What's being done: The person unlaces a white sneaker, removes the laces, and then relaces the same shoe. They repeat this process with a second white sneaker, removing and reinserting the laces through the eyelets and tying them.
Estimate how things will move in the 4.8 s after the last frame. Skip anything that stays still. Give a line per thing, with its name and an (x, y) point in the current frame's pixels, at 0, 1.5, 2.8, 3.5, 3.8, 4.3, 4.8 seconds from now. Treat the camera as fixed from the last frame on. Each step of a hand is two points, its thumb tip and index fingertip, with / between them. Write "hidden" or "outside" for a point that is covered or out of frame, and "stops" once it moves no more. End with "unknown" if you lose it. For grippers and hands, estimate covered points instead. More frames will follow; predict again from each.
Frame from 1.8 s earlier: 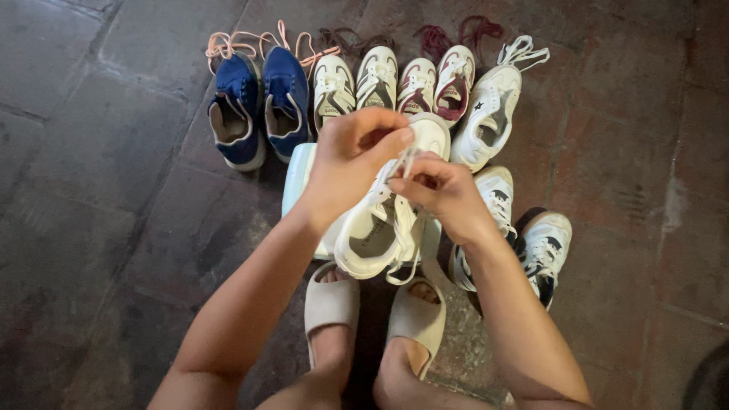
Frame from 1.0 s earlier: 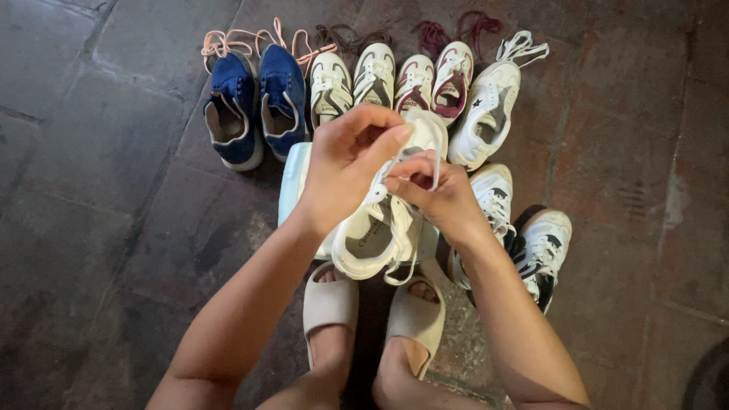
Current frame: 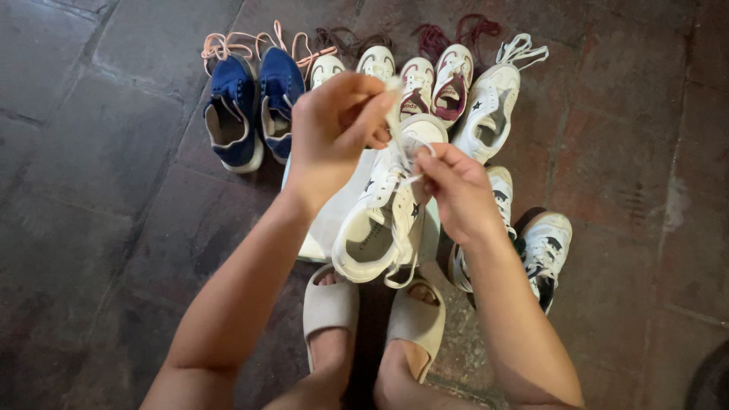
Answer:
white shoelace: (401, 159) (407, 174) (410, 181) (425, 172) (448, 166) (446, 146) (411, 172)
left hand: (377, 96)/(380, 96) (402, 210)/(392, 199) (406, 176)/(401, 167) (430, 157)/(429, 151) (430, 189)/(424, 181) (410, 161)/(420, 144) (381, 176)/(383, 168)
right hand: (420, 158)/(415, 155) (413, 179)/(421, 171) (411, 194)/(417, 189) (424, 184)/(426, 180) (498, 154)/(493, 147) (495, 157)/(495, 162) (428, 184)/(437, 176)

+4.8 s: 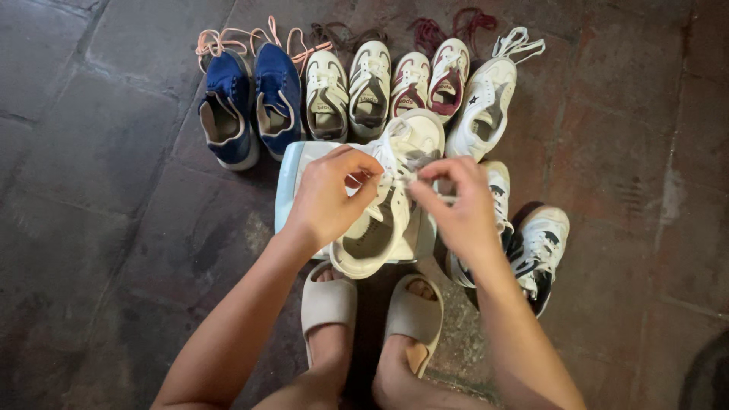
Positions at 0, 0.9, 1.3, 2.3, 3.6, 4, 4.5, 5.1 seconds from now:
white shoelace: (404, 173) (407, 168) (464, 196) (394, 169) (392, 165) (410, 163) (399, 157) (393, 152)
left hand: (375, 178)/(377, 170) (377, 179)/(379, 174) (383, 184)/(379, 176) (389, 177)/(383, 170) (400, 153)/(396, 154) (395, 175)/(383, 167) (396, 153)/(393, 146) (391, 141)/(386, 133)
right hand: (422, 185)/(431, 177) (448, 162)/(447, 162) (575, 163)/(582, 163) (403, 176)/(403, 164) (406, 162)/(402, 159) (441, 139)/(423, 154) (409, 156)/(409, 158) (391, 164)/(393, 173)

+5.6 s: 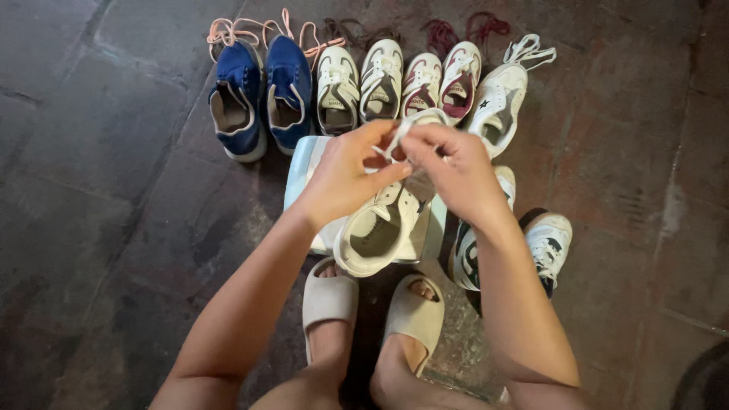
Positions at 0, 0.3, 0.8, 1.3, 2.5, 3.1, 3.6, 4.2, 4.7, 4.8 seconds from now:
white shoelace: (401, 142) (401, 157) (410, 165) (408, 156) (417, 165) (420, 167) (420, 167) (434, 165) (445, 173) (460, 178)
left hand: (401, 159)/(397, 139) (354, 118)/(356, 121) (384, 150)/(385, 129) (383, 145)/(383, 126) (413, 180)/(408, 176) (412, 197)/(410, 184) (435, 178)/(429, 171) (428, 186)/(417, 183) (431, 206)/(423, 186) (424, 201)/(420, 182)
right hand: (413, 143)/(407, 143) (442, 174)/(440, 169) (449, 169)/(457, 160) (444, 162)/(447, 158) (432, 177)/(423, 178) (439, 172)/(436, 181) (426, 191)/(424, 184) (468, 166)/(453, 165) (461, 177)/(456, 173) (498, 169)/(490, 176)

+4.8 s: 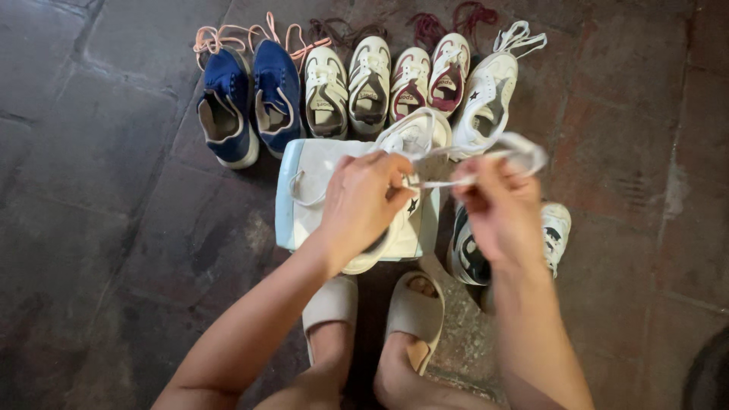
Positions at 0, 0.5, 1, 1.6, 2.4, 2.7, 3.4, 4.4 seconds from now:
white shoelace: (447, 174) (442, 171) (415, 170) (407, 166) (429, 162) (406, 145) (380, 171) (410, 173)
left hand: (412, 199)/(407, 180) (403, 190)/(402, 170) (402, 192)/(398, 171) (401, 183)/(393, 176) (427, 175)/(421, 154) (367, 134)/(374, 135) (348, 121)/(342, 132) (392, 177)/(386, 172)
right hand: (483, 163)/(476, 171) (499, 163)/(492, 177) (440, 195)/(447, 173) (434, 195)/(434, 181) (467, 148)/(469, 129) (481, 147)/(487, 125) (402, 188)/(411, 183) (468, 225)/(473, 218)

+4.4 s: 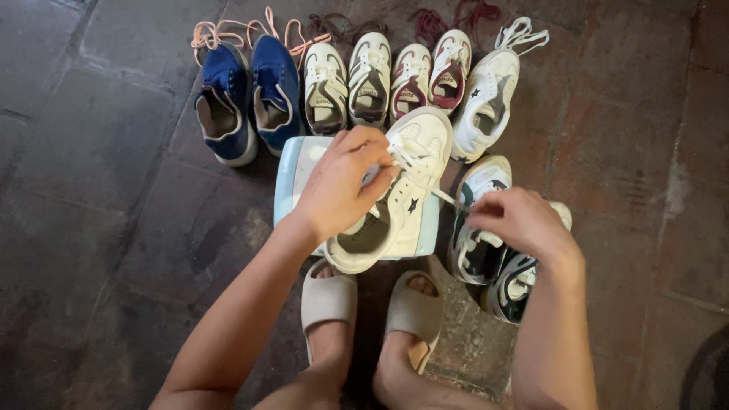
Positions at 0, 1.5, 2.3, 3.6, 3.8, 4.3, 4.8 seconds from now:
white shoelace: (410, 169) (400, 160) (409, 151) (403, 148) (402, 149) (400, 135) (428, 140)
left hand: (392, 173)/(386, 167) (395, 160)/(395, 154) (409, 145)/(404, 143) (377, 152)/(382, 145) (380, 156)/(379, 148) (384, 135)/(382, 127) (388, 145)/(394, 128)
right hand: (468, 221)/(474, 215) (407, 165)/(410, 154) (413, 151)/(413, 159) (416, 148)/(415, 141) (398, 152)/(401, 156) (404, 149)/(399, 141) (427, 140)/(426, 137)

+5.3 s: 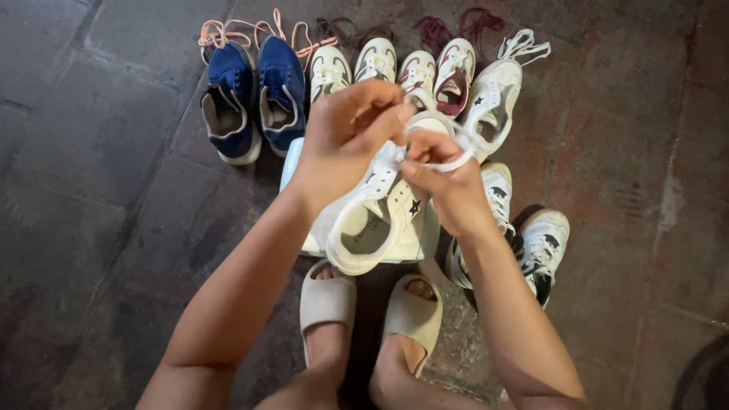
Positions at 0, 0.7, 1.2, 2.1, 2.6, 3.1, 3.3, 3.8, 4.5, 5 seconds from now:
white sneaker with black star: (388, 196) (391, 197) (384, 210) (391, 199) (386, 216) (382, 196) (384, 196) stops
white shoelace: (427, 142) (427, 154) (422, 136) (409, 157) (436, 161) (381, 145) (378, 159) (393, 158) (404, 139) (404, 152)
left hand: (405, 120)/(407, 109) (395, 159)/(395, 154) (404, 169)/(405, 156) (349, 154)/(341, 135) (425, 192)/(417, 173) (365, 94)/(339, 103) (377, 130)/(363, 100) (402, 176)/(397, 156) (410, 178)/(406, 156) (409, 189)/(400, 155)
right hand: (407, 164)/(412, 153) (479, 124)/(473, 126) (405, 157)/(405, 156) (429, 180)/(423, 173) (445, 150)/(453, 136) (407, 172)/(414, 172) (407, 171)/(414, 170) (409, 162)/(411, 163) (418, 155)/(420, 140) (420, 158)/(423, 158)

